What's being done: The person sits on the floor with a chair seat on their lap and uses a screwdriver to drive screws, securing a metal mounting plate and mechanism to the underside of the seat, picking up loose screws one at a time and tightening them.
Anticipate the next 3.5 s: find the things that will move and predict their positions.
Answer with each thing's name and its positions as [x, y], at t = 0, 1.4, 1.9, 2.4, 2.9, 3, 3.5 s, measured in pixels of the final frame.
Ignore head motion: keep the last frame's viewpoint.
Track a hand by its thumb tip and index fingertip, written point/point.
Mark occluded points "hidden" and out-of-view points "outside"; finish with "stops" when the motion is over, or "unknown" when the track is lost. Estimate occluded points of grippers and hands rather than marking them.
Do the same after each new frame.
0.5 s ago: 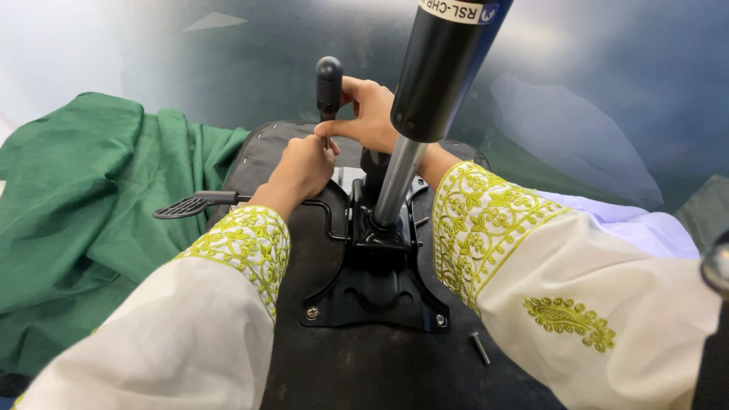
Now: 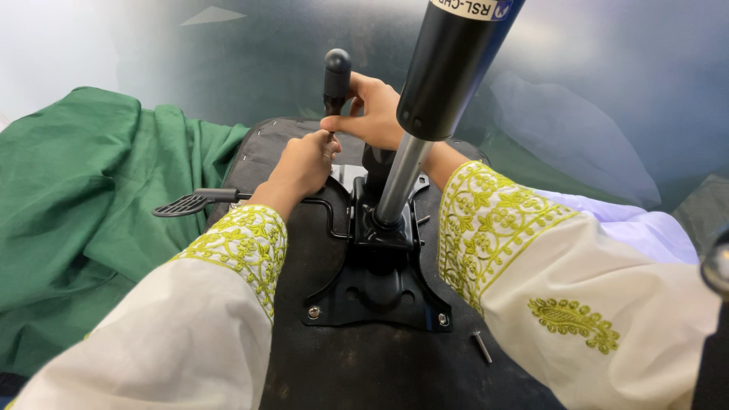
left hand: [329, 144]/[335, 149] [340, 133]/[330, 131] [340, 136]/[332, 131] [332, 137]/[328, 137] [333, 140]/[332, 151] stops
right hand: [323, 127]/[328, 99] [322, 120]/[319, 89] [330, 122]/[324, 94] [331, 124]/[319, 90] [322, 126]/[324, 86] [327, 121]/[321, 85] [322, 123]/[317, 94]

